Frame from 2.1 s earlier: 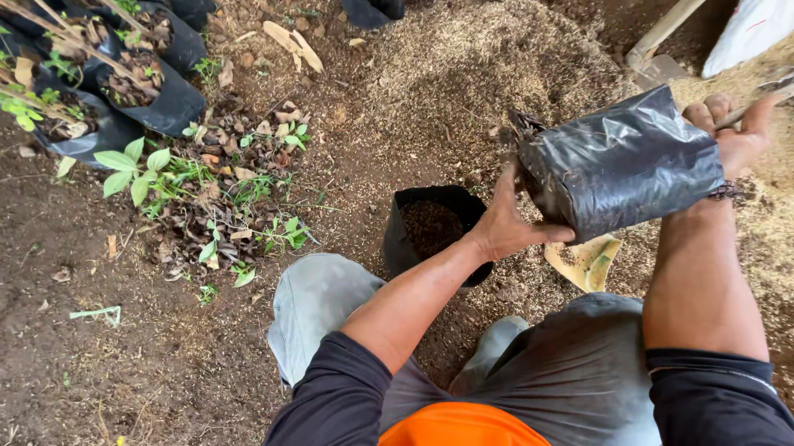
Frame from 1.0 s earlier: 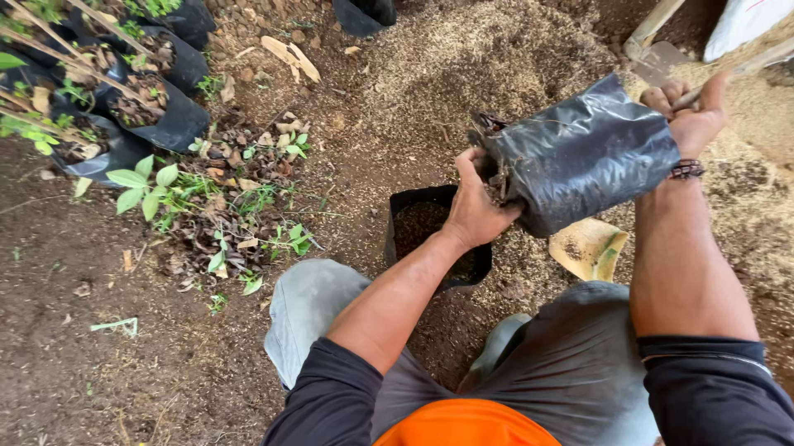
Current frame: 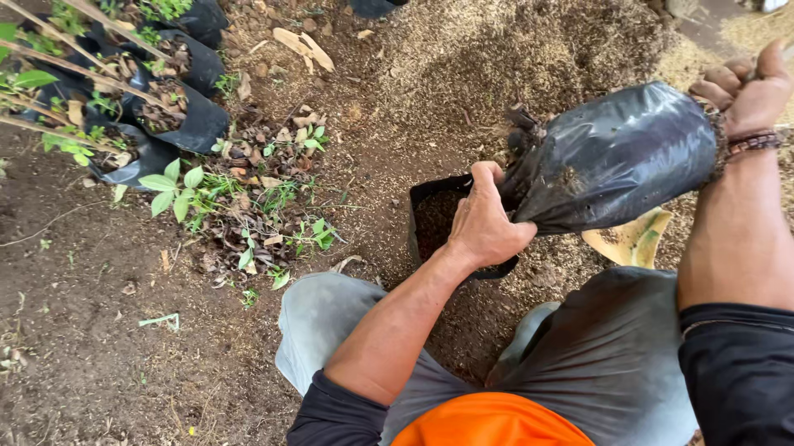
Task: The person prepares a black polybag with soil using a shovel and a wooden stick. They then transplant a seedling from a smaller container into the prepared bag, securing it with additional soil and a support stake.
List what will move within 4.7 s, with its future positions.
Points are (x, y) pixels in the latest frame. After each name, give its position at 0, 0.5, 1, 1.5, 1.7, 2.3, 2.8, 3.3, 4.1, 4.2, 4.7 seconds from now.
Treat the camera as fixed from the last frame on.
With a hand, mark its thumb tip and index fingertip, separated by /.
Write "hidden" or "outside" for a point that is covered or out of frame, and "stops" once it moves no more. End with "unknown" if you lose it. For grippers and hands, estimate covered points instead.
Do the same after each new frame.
seedling with woody stem and root ball: (713, 118) (693, 125) (692, 116) (674, 125) (670, 122) (687, 118) (684, 118) (658, 135) (662, 133) (662, 134) (653, 135)
small glossy black polybag: (614, 159) (601, 162) (598, 155) (573, 164) (571, 164) (586, 166) (579, 165) (564, 181) (567, 176) (566, 183) (560, 184)
left hand: (523, 220)/(493, 172) (515, 221)/(486, 178) (517, 194)/(486, 166) (484, 147)/(487, 160) (478, 153)/(483, 171) (488, 174)/(491, 179) (501, 155)/(494, 159) (491, 149)/(488, 164) (449, 157)/(450, 174) (486, 175)/(489, 181) (482, 171)/(486, 173)
right hand: (781, 43)/(749, 81) (762, 44)/(728, 81) (790, 36)/(749, 84) (771, 36)/(744, 90) (774, 42)/(755, 90) outside/(779, 81) (778, 37)/(765, 82) (748, 46)/(747, 91) (758, 45)/(753, 92) (754, 44)/(752, 92) (734, 53)/(736, 95)

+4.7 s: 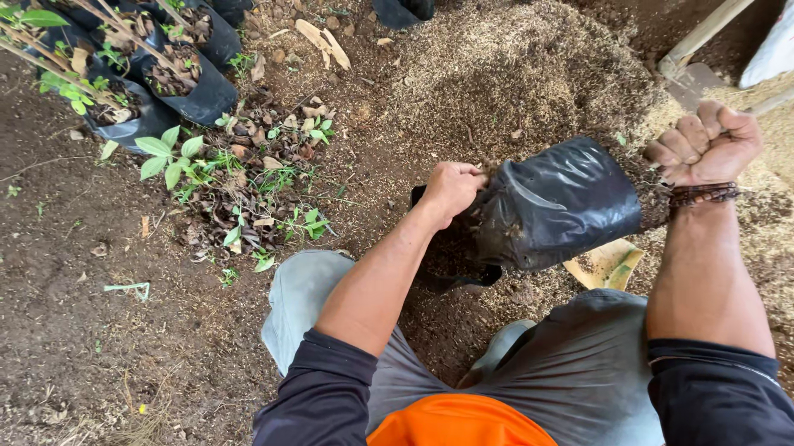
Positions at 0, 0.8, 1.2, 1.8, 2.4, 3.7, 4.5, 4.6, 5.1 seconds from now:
seedling with woody stem and root ball: (645, 173) (634, 181) (626, 175) (653, 180) (637, 181) (653, 174) (631, 173) (629, 174) (618, 179)
small glossy black polybag: (558, 204) (551, 210) (537, 204) (559, 212) (557, 213) (575, 200) (558, 202) (559, 202) (548, 210)
left hand: (486, 182)/(489, 184) (499, 177)/(495, 178) (490, 161)/(487, 171) (489, 197)/(498, 190) (482, 195)/(489, 193) (512, 192)/(516, 192) (512, 189)/(511, 187) (510, 193)/(510, 194) (515, 199)/(506, 205)
right hand: (726, 110)/(723, 147) (718, 109)/(714, 145) (704, 114)/(704, 145) (752, 110)/(739, 150) (751, 117)/(727, 155) (780, 121)/(754, 160) (746, 115)/(730, 151) (744, 115)/(729, 151) (725, 117)/(715, 148)

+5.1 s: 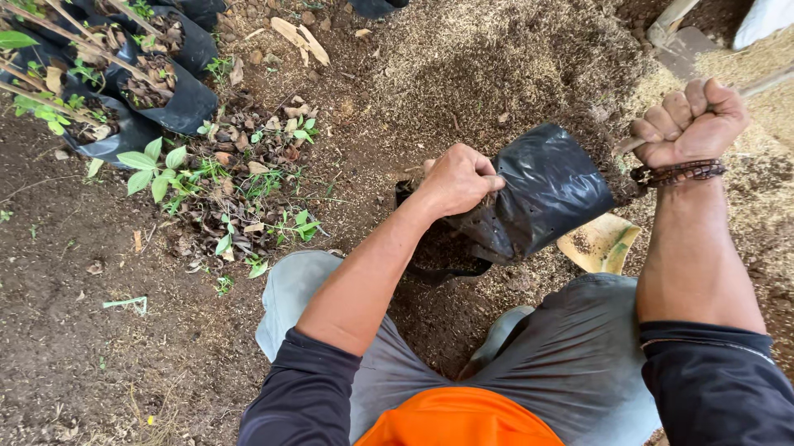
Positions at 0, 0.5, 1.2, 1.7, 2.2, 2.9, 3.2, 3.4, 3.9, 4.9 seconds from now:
seedling with woody stem and root ball: (610, 154) (614, 146) (655, 151) (674, 169) (646, 204) (636, 205) (641, 213) (637, 213) (583, 172) (446, 206)
small glossy black polybag: (536, 193) (541, 186) (583, 180) (599, 195) (405, 146) (364, 173) hidden hidden hidden hidden
wide black polybag with soil: (439, 243) (439, 243) (439, 243) (439, 243) (439, 243) (439, 243) (439, 243) (439, 243) (439, 243) (422, 233)
left hand: (502, 184)/(493, 191) (489, 170)/(481, 180) (514, 241)/(508, 177) (515, 241)/(515, 195) (347, 123)/(345, 104) (333, 133)/(325, 138) (360, 45)/(317, 42) (380, 98)/(342, 98) (409, 202)/(383, 199) (381, 224)/(381, 220)
right hand: (717, 80)/(708, 113) (727, 75)/(716, 110) (767, 99)/(757, 130) (763, 110)/(755, 137) (770, 143)/(755, 162) (752, 151)/(749, 172) (754, 154)/(748, 174) (756, 149)/(745, 166) (731, 90)/(725, 120) (452, 183)/(452, 203)

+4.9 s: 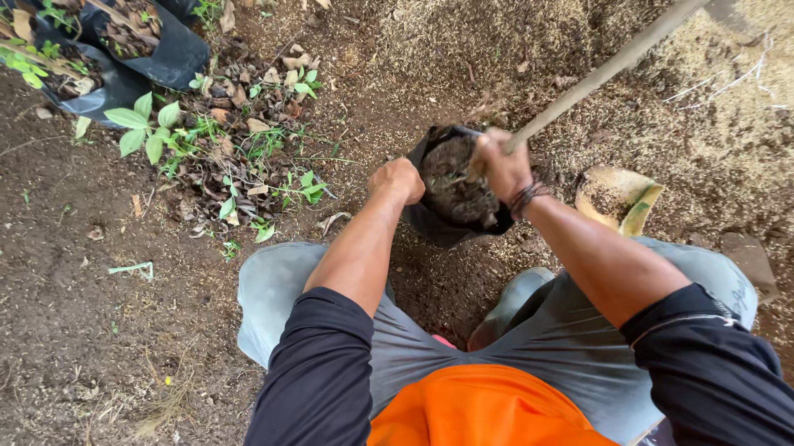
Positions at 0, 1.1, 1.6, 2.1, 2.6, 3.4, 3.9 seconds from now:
wide black polybag with soil: (454, 193) (467, 198) (466, 190) (475, 188) (484, 183) (472, 175) (466, 178)
left hand: (406, 188)/(405, 185) (476, 146)/(500, 135) (420, 146)/(409, 137) (410, 140)/(409, 152) (432, 136)/(428, 148) (397, 170)/(380, 155) (403, 157)/(402, 126)
right hand: (483, 139)/(484, 160) (456, 139)/(455, 139) (461, 173)/(453, 170) (492, 174)/(492, 185) (497, 168)/(496, 179) (503, 157)/(531, 153) (519, 168)/(518, 179)

